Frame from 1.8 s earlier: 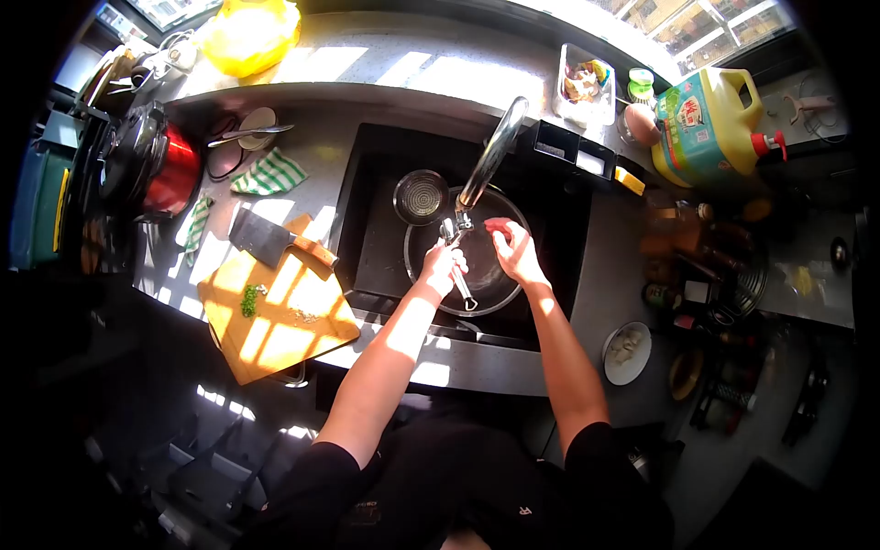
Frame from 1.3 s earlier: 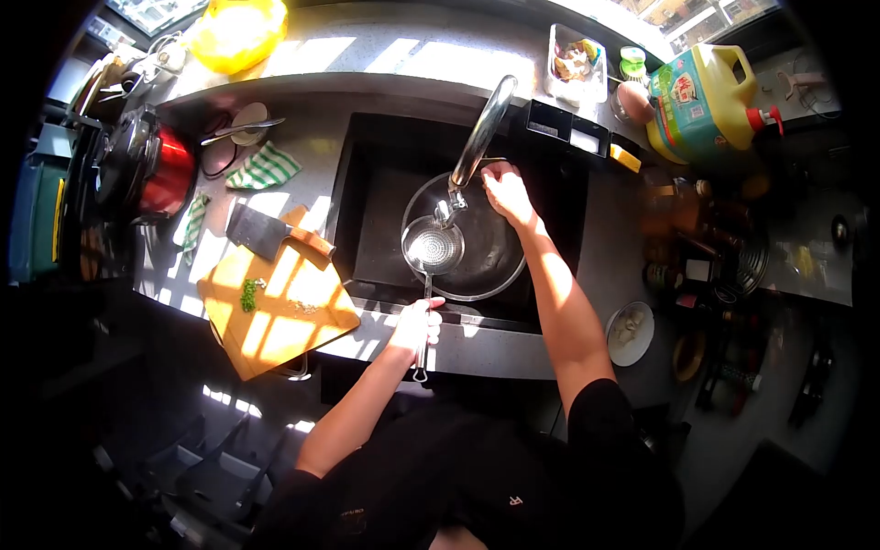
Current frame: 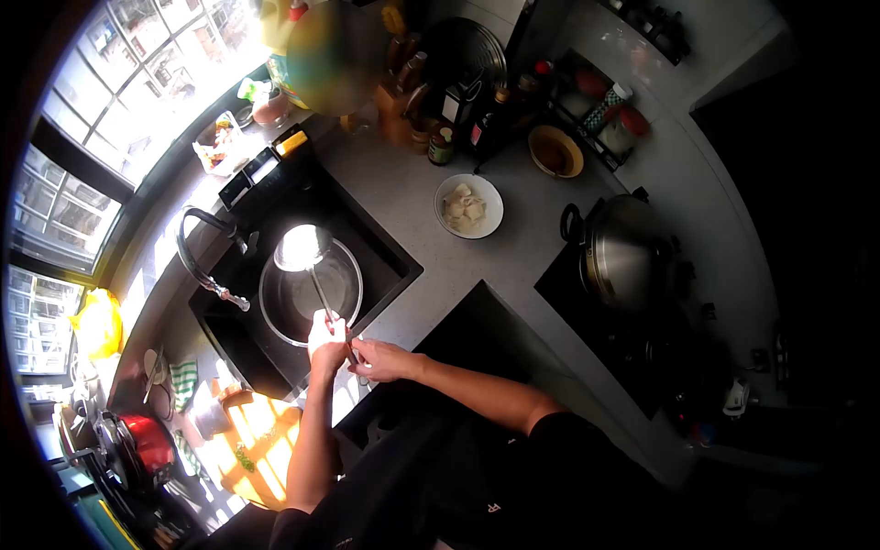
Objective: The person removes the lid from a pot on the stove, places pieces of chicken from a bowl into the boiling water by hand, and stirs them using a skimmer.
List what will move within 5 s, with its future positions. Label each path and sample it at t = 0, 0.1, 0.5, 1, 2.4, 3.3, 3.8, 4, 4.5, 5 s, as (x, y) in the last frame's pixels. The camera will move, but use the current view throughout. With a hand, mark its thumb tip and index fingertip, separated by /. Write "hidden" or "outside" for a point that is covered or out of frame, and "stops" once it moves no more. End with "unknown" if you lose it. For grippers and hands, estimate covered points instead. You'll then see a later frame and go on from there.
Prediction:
steel skimmer: (304, 252) (326, 233) (515, 213) (534, 222) (531, 203) stops
domed steel lid with black knob: (627, 253) (627, 253) (627, 253) (627, 253) (647, 256) (634, 259) stops
left hand: (342, 319)/(337, 318) (352, 315)/(345, 312) (474, 281)/(468, 271) (494, 266)/(490, 259) (569, 220)/(553, 225) (554, 235)/(543, 230) (473, 284)/(474, 263) (471, 275)/(472, 263) (471, 262)/(474, 249) (442, 290)/(438, 296)
right hand: (354, 360)/(353, 342) (373, 355)/(370, 340) (464, 355)/(461, 347) (667, 273)/(686, 250) (673, 249)/(679, 237) (660, 256)/(668, 242) (657, 248)/(668, 241) (658, 243)/(672, 246) (659, 252)/(676, 240) (522, 251)/(521, 215)

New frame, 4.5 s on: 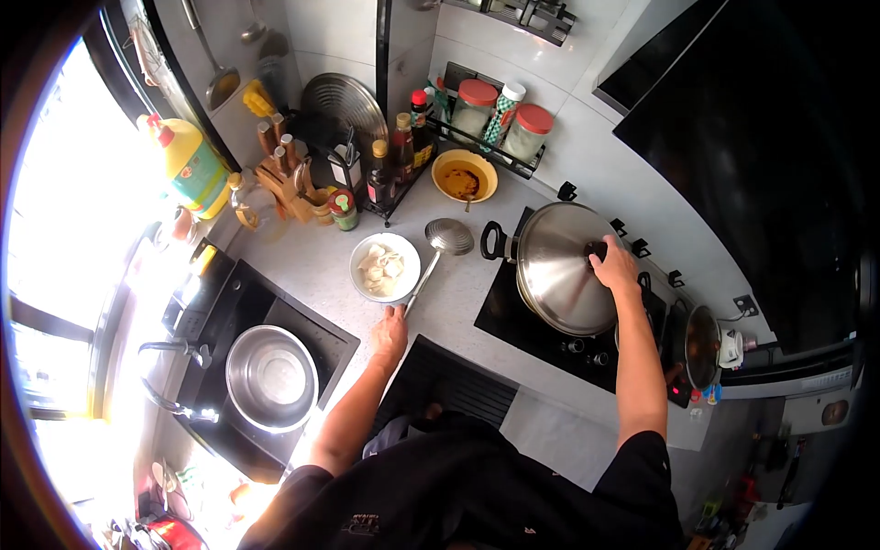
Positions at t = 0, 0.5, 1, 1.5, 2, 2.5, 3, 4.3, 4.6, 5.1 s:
white bowl: (385, 268) (385, 268) (385, 268) (385, 268) (385, 268) (385, 268) (385, 268) (339, 329) (331, 358) (334, 356)
pale chicken pieces: (381, 269) (381, 269) (381, 269) (381, 269) (381, 269) (381, 269) (381, 269) (340, 329) (335, 363) (340, 373)
left hand: (402, 322)/(401, 307) (376, 362)/(375, 367) (339, 400)/(344, 400) (400, 401)/(377, 387) (255, 415)/(248, 410) (309, 426)/(307, 420) (315, 415)/(315, 416) (334, 355)/(321, 335) (344, 355)/(332, 334) (353, 376)/(339, 351)
right hand: (593, 257)/(609, 237) (421, 326)/(408, 293) (328, 386)/(308, 373) (353, 353)/(343, 358) (259, 427)/(239, 395) (384, 401)/(380, 396) (412, 403)/(406, 400) (372, 343)/(368, 342) (366, 370)/(366, 370) (369, 370)/(365, 368)

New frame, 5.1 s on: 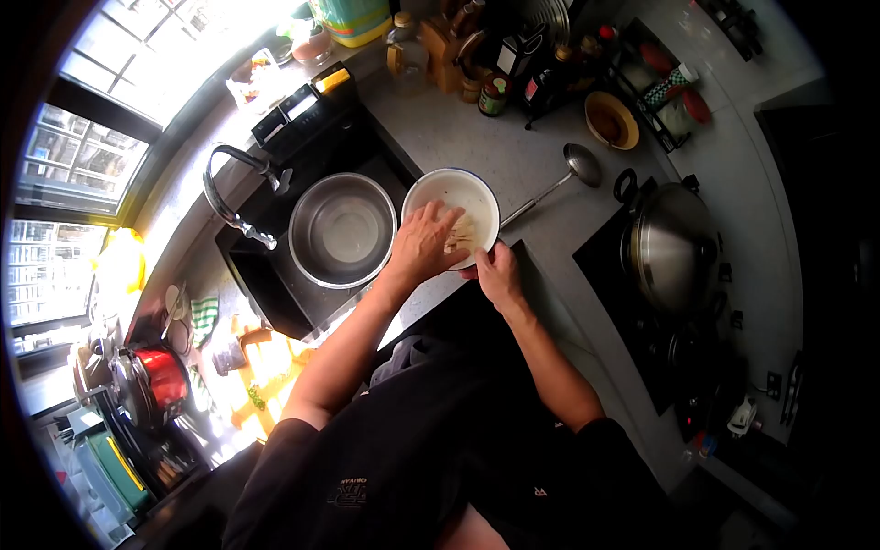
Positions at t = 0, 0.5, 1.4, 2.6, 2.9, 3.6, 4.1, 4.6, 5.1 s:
white bowl: (451, 217) (444, 217) (446, 211) (482, 182) (486, 179) stops
pale chicken pieces: (457, 235) (456, 234) (471, 216) (492, 189) stops
left hand: (462, 246)/(460, 214) (460, 247)/(457, 221) (459, 206)/(458, 196) (454, 198)/(455, 202) (456, 195)/(456, 198) (366, 251)/(360, 242) (365, 286)/(361, 287) (373, 297)/(372, 292) (387, 297)/(378, 313)
right hand: (477, 248)/(470, 245) (472, 247)/(467, 248) (472, 241)/(463, 236) (503, 230)/(495, 234) (512, 239)/(503, 241) (372, 236)/(354, 222) (385, 270)/(378, 271) (419, 277)/(414, 278) (428, 285)/(420, 284)

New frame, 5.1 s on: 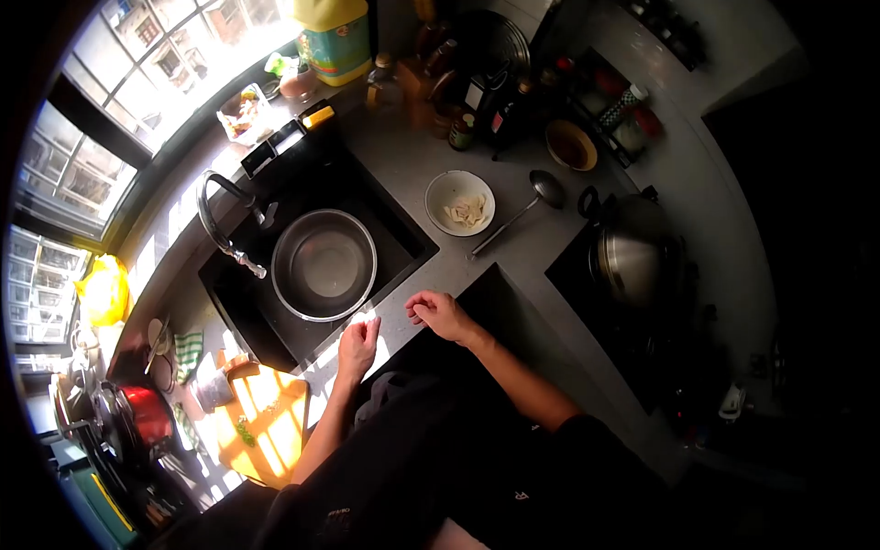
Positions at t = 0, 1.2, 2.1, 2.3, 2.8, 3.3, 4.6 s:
left hand: (376, 321)/(368, 338) (489, 314)/(485, 312) (582, 339)/(578, 337) (589, 332)/(587, 333) (586, 306)/(586, 304) (570, 283)/(567, 284) (534, 274)/(535, 270)
right hand: (415, 306)/(407, 306) (522, 336)/(514, 335) (588, 353)/(582, 349) (591, 347)/(585, 341) (591, 328)/(585, 321) (670, 265)/(689, 250) (667, 237)/(680, 241)

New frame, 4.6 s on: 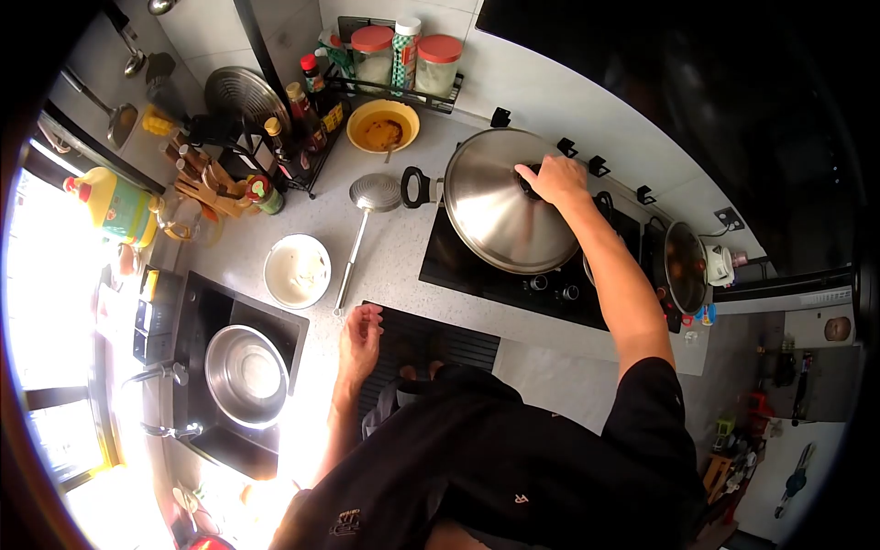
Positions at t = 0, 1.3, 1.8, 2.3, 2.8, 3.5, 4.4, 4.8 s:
domed steel lid with black knob: (512, 198) (634, 182) (668, 186) (641, 170) (640, 163) (640, 165) (647, 163) (647, 163)
left hand: (376, 318)/(378, 311) (384, 318)/(388, 311) (399, 313)/(404, 306) (424, 320)/(427, 313) (433, 323)/(437, 315) (429, 333)/(433, 324) (433, 325)/(427, 326) (408, 321)/(408, 321)
right hand: (522, 173)/(547, 163) (660, 197)/(647, 202) (685, 214)/(672, 214) (668, 188)/(662, 188) (654, 182)/(654, 183) (646, 183)/(644, 186) (551, 244)/(544, 239) (451, 334)/(444, 328)

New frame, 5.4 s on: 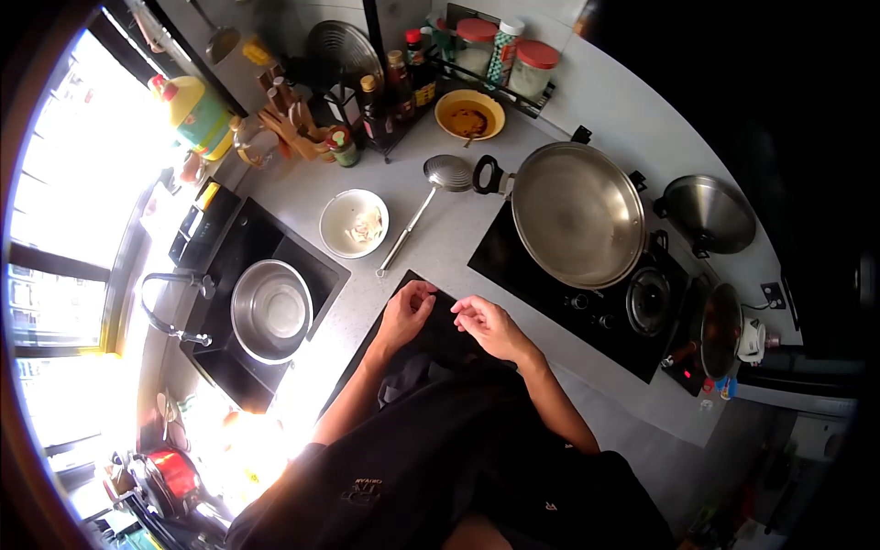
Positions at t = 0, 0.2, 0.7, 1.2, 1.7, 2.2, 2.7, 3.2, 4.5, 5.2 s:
steel skimmer: (447, 175) (447, 175) (447, 175) (447, 175) (447, 175) (447, 175) (451, 178) (439, 158) (571, 221) (606, 212)
left hand: (431, 298)/(430, 291) (420, 300)/(414, 305) (397, 294)/(401, 289) (425, 305)/(427, 301) (406, 312)/(406, 313) (416, 277)/(395, 251) (419, 264)/(409, 258) (434, 296)/(415, 289) (399, 284)/(405, 269) (366, 283)/(363, 277)
right hand: (461, 318)/(456, 314) (448, 320)/(443, 315) (445, 321)/(443, 316) (462, 323)/(459, 318) (472, 335)/(470, 330) (473, 328)/(468, 323) (460, 314)/(456, 312) (428, 295)/(428, 278) (586, 281)/(576, 273) (579, 294)/(578, 296)

